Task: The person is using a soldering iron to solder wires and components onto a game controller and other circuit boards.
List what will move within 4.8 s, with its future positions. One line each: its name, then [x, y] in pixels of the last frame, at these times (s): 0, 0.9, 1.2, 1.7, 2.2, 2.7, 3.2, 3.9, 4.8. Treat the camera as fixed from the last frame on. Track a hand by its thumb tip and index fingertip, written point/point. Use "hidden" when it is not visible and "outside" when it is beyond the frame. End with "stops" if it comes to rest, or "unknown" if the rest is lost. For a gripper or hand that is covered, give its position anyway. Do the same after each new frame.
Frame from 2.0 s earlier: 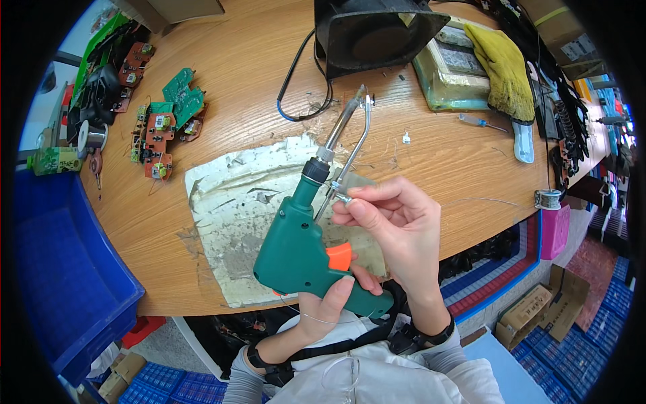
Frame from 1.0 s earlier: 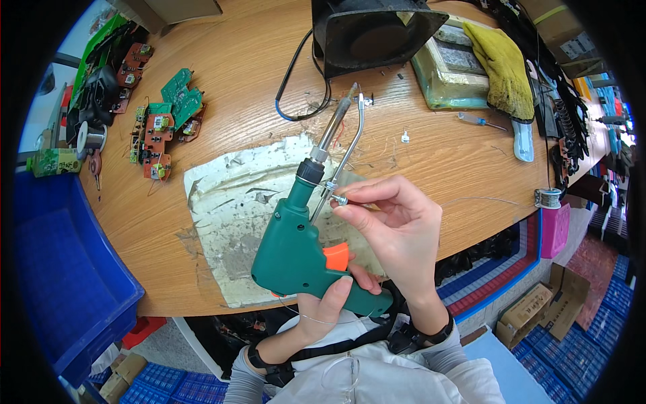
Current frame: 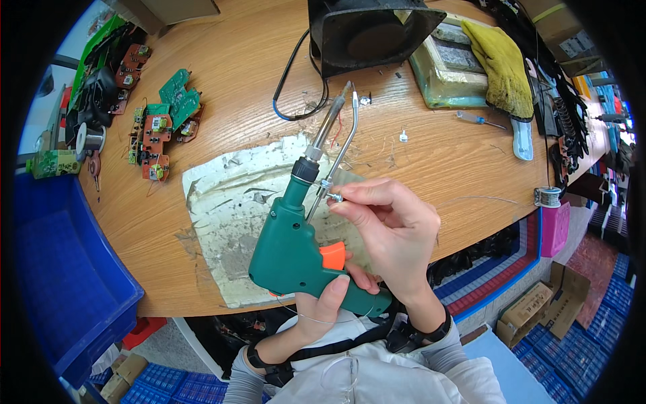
small silver thumb screw: [335, 197] [338, 200] [337, 202] [345, 200] [350, 201] [345, 200] stops
left hand: [343, 279]/[349, 255] [346, 281]/[362, 268] [344, 281]/[358, 265] [350, 281]/[364, 278] [356, 281]/[363, 261] [352, 278]/[367, 278] stops
right hand: [345, 205]/[350, 198] [341, 213]/[351, 200] [348, 211]/[354, 201] [351, 207]/[357, 198] [355, 202]/[359, 196] [349, 208]/[360, 201] [357, 203]/[363, 205] [350, 200]/[357, 195] [350, 203]/[354, 197]

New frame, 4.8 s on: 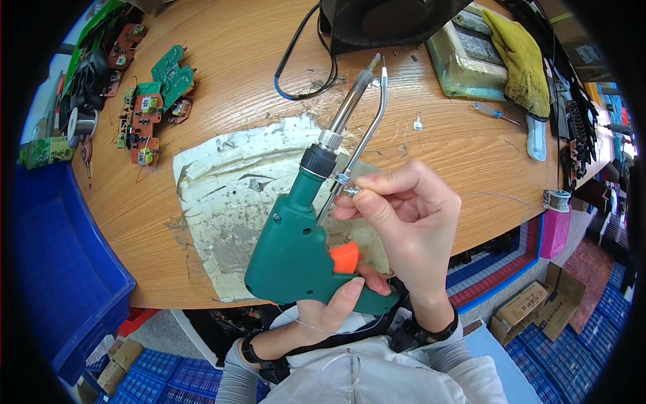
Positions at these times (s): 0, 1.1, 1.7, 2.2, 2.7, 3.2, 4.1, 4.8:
left hand: [356, 281]/[370, 278] [360, 283]/[368, 270] [360, 279]/[361, 250] [358, 280]/[359, 247] [362, 279]/[369, 253] [362, 280]/[368, 249] [359, 281]/[358, 245] [348, 276]/[362, 248]
right hand: [359, 195]/[363, 188] [367, 192]/[372, 193] [367, 185]/[368, 193] [373, 192]/[365, 187] [370, 187]/[355, 189] [370, 181]/[348, 196] [367, 191]/[374, 187] [365, 200]/[369, 180]

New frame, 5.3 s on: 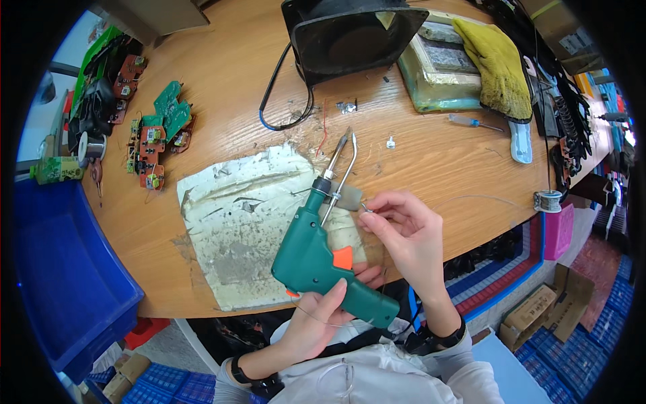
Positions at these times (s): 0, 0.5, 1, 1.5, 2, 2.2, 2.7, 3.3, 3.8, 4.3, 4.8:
green soldering gun with orange trigger: [309, 249] [306, 247] [305, 245] [318, 258] [301, 261] stops
small silver thumb screw: [365, 210] [377, 211] [372, 213] [374, 219] [343, 228] [336, 226] [337, 223] [337, 223] [336, 222] [331, 224] [336, 225]
left hand: [338, 277]/[358, 266] [324, 318]/[329, 318] [325, 270]/[272, 230] [335, 270]/[301, 251] [314, 277]/[298, 251] [316, 276]/[297, 250] [318, 273]/[298, 249] [321, 271]/[299, 247] stops
right hand: [367, 220]/[373, 205] [379, 221]/[382, 206] [375, 221]/[378, 208] [379, 227]/[382, 210] [353, 238]/[352, 223] [346, 237]/[346, 221] [346, 231]/[347, 219] [345, 230]/[346, 220] [342, 228]/[343, 220] [343, 224]/[342, 224] [344, 216]/[344, 227]

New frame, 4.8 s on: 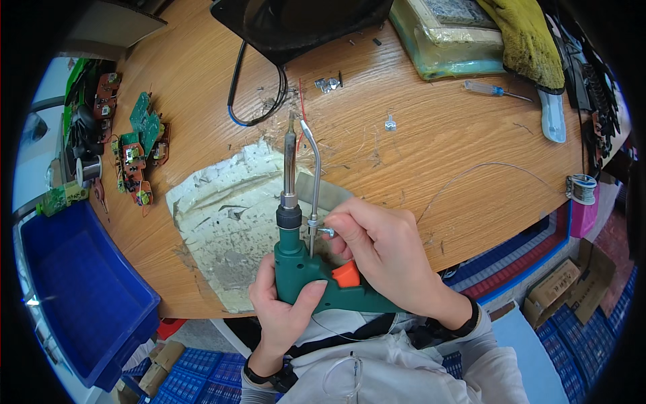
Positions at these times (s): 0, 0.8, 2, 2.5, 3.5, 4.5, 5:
green soldering gun with orange trigger: [298, 269] [297, 268] [304, 269] [316, 272] stops
small silver thumb screw: [328, 231] [326, 229] [330, 231] [357, 243] [355, 245] stops
left hand: [321, 280]/[296, 255] [319, 278]/[296, 257] [327, 280]/[301, 257] [337, 288]/[311, 259] stops
right hand: [336, 220]/[338, 231] [334, 212]/[344, 225] [336, 233]/[344, 232] [377, 161]/[372, 155] [374, 163]/[371, 160] [373, 176]/[366, 176] [377, 182]/[371, 183]

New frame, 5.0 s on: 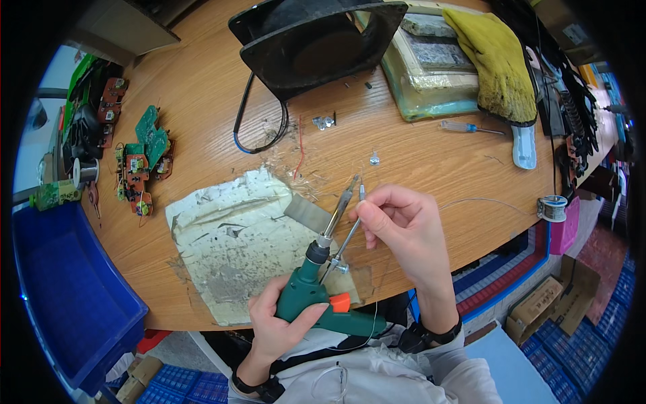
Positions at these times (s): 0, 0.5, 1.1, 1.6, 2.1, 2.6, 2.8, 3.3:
right hand: [362, 208]/[356, 209] [360, 209]/[356, 211] [363, 211]/[355, 211] [352, 239]/[349, 226] [343, 269]/[342, 261] stops

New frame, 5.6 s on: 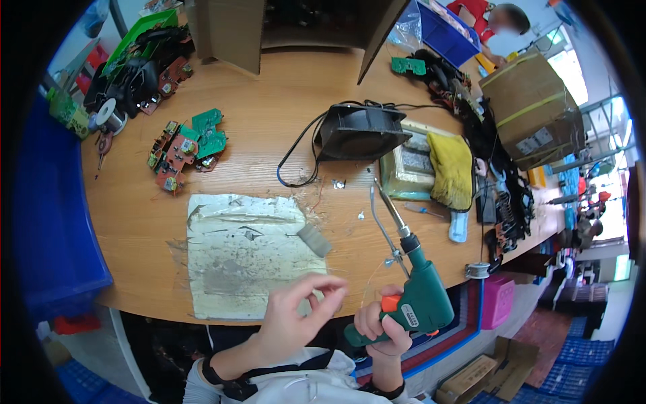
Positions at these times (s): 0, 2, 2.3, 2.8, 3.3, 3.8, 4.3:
green soldering gun with orange trigger: [424, 289] [403, 298] [400, 295] [399, 292] [413, 270] [400, 264] [390, 268]
small silver thumb screw: [390, 261] [370, 283] [369, 282] [367, 278] [370, 255] [356, 250] [347, 255]
left hand: [339, 304]/[342, 280] [364, 294]/[365, 290] [365, 293]/[364, 288] [361, 292]/[361, 284] [230, 259]/[220, 238] [163, 175]/[156, 138] [142, 89]/[150, 57]
right hand: [389, 322]/[384, 287] [374, 337]/[359, 307] [373, 334]/[358, 307] [380, 332]/[362, 305] [410, 309]/[379, 277] [390, 300]/[368, 272] [380, 303]/[360, 277]

